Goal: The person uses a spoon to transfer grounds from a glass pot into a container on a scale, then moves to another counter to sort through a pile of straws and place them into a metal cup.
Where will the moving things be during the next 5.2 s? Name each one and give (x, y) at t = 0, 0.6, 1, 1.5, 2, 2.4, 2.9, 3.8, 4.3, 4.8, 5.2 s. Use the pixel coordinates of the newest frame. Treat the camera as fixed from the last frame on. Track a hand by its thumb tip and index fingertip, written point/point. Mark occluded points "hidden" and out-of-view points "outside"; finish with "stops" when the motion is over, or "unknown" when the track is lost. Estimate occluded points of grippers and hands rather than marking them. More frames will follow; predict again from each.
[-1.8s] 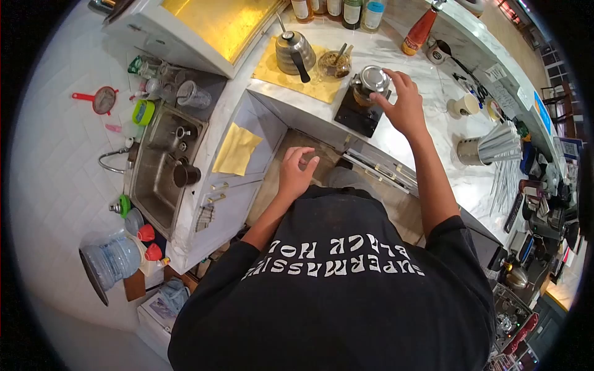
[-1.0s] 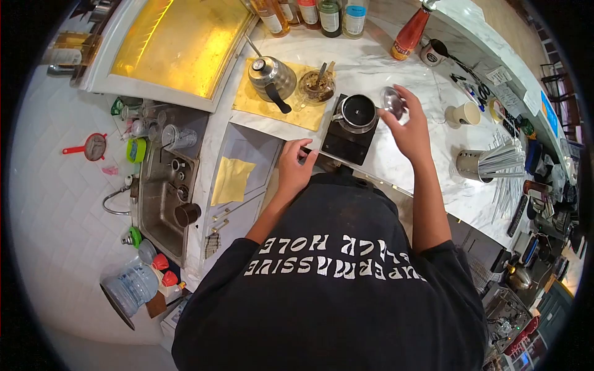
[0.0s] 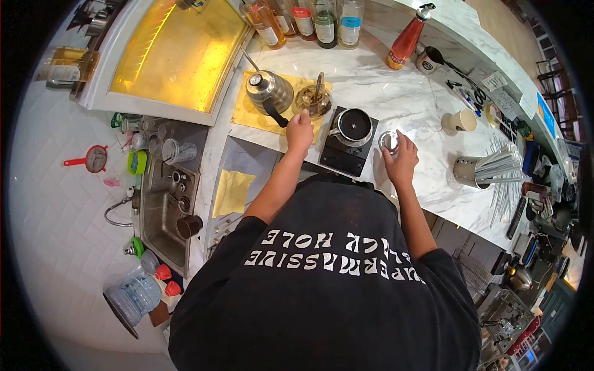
round glass teapot: (314, 101) (317, 89) (331, 105) (345, 105) (342, 107) (343, 106) (315, 98) (330, 107) (327, 108) (332, 112) (320, 108)
short metal spoon: (318, 88) (333, 88) (358, 116) (377, 131) (370, 135) (372, 126) (388, 117) (354, 128) (353, 133) (357, 136) (363, 127)
left hand: (307, 111)/(309, 121) (309, 113)/(315, 123) (328, 141)/(326, 136) (341, 140)/(333, 149) (341, 141)/(334, 144) (341, 137)/(332, 144) (316, 128)/(313, 134) (325, 138)/(325, 132) (323, 140)/(321, 138) (329, 141)/(324, 142) (319, 136)/(315, 142)
right hand: (383, 150)/(398, 132) (371, 120)/(389, 85) (377, 127)/(374, 113) (392, 135)/(388, 127) (388, 141)/(383, 131) (395, 121)/(378, 118) (422, 123)/(408, 117) (367, 145)/(362, 129) (367, 144)/(363, 128) (375, 135)/(363, 130) (394, 127)/(379, 121)

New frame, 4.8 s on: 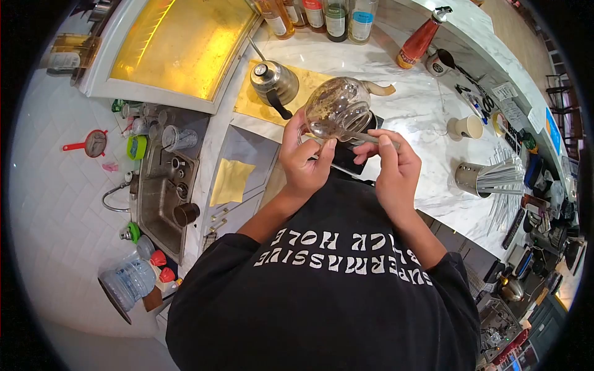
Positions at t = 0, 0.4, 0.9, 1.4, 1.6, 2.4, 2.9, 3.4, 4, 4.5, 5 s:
round glass teapot: (338, 109) (326, 105) (314, 101) (328, 109) (327, 111) (331, 120) (324, 117) (315, 109) (329, 111) (338, 114) (350, 116)
short metal spoon: (362, 136) (369, 127) (380, 120) (354, 135) (352, 138) (354, 149) (370, 139) (380, 127) (351, 140) (362, 141) (370, 144)
left hand: (332, 139)/(327, 140) (323, 133)/(319, 139) (312, 131)/(310, 127) (320, 139)/(320, 135) (320, 142)/(316, 146) (324, 152)/(319, 151) (318, 147)/(313, 151) (311, 139)/(305, 148) (321, 144)/(319, 146) (331, 145)/(325, 150) (340, 145)/(337, 145)
right hand: (380, 137)/(368, 131) (401, 130)/(386, 122) (394, 140)/(390, 129) (370, 147)/(365, 133) (366, 154)/(361, 139) (371, 157)/(361, 148) (404, 145)/(388, 137) (394, 151)/(391, 138) (367, 158)/(363, 143) (378, 158)/(375, 144) (394, 145)/(378, 140)

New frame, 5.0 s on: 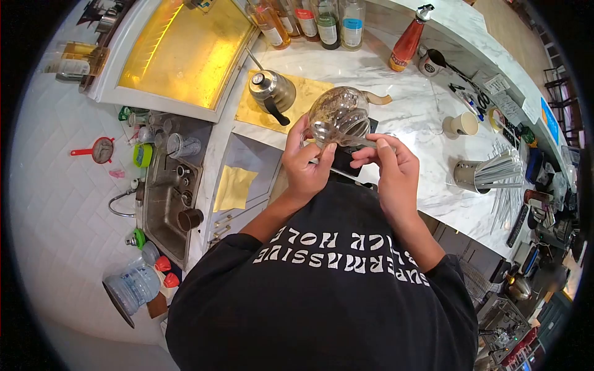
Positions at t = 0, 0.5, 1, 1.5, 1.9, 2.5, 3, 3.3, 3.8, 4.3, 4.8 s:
round glass teapot: (339, 116) (323, 106) (315, 100) (331, 107) (332, 107) (341, 113) (316, 101) (307, 101) (323, 106) (311, 88) (313, 96)
short metal spoon: (357, 140) (384, 128) (380, 121) (353, 122) (356, 123) (361, 132) (382, 122) (372, 125) (336, 112) (300, 81) (317, 86)
left hand: (330, 143)/(327, 144) (320, 134)/(317, 139) (314, 127)/(311, 134) (327, 133)/(323, 136) (327, 133)/(321, 140) (332, 138)/(323, 147) (311, 126)/(311, 128) (300, 123)/(306, 121) (307, 124)/(315, 123) (295, 101)/(301, 111) (304, 102)/(309, 111)
right hand: (380, 140)/(366, 137) (413, 137)/(400, 130) (396, 148)/(393, 134) (372, 146)/(365, 130) (371, 146)/(365, 130) (383, 132)/(368, 131) (409, 129)/(395, 124) (387, 143)/(382, 132) (354, 114)/(350, 107) (397, 126)/(395, 115) (400, 136)/(401, 128)

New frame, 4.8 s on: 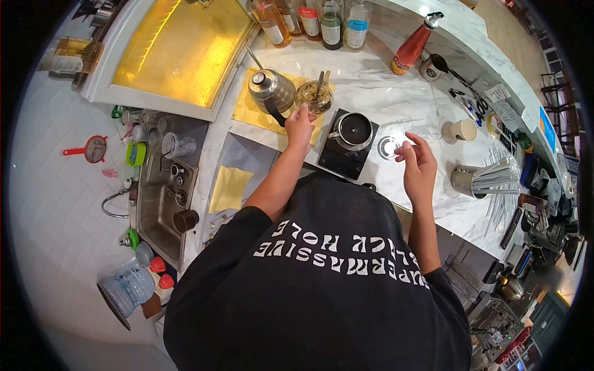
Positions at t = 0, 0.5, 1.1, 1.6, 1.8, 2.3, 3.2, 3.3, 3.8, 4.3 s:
long bar spoon: (456, 75) (456, 75) (456, 75) (460, 77) (462, 78) (486, 104) (375, 165) (370, 161) (372, 158) (374, 164)
left hand: (305, 103)/(310, 113) (309, 111)/(302, 113) (294, 145)/(291, 141) (278, 158)/(275, 156) (278, 157)/(275, 155) (280, 164)/(279, 162) (330, 139)/(328, 129) (330, 140)/(328, 133) stops
right hand: (404, 143)/(404, 134) (402, 144)/(402, 136) (450, 102)/(451, 104) (464, 80)/(460, 77) (464, 82)/(466, 80) (494, 113)/(489, 106) (387, 181)/(382, 176) (379, 177)/(376, 170) (380, 172)/(375, 165) (383, 180)/(377, 172)

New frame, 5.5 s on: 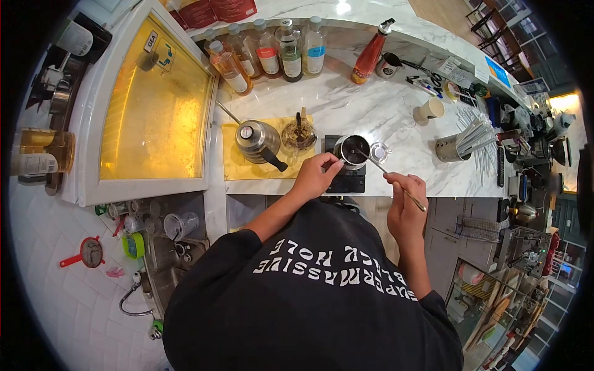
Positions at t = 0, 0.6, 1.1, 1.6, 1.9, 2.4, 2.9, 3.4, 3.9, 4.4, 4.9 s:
long bar spoon: (385, 173) (391, 174) (388, 171) (394, 178) (393, 177) (383, 180) (394, 181) (387, 182) (394, 176) (387, 183) (394, 178)
right hand: (397, 182)/(392, 178) (402, 183)/(398, 180) (398, 179)/(394, 175) (405, 188)/(399, 184) (402, 189)/(398, 183) (394, 191)/(388, 186) (404, 192)/(399, 186) (397, 191)/(392, 187) (403, 186)/(398, 182) stops

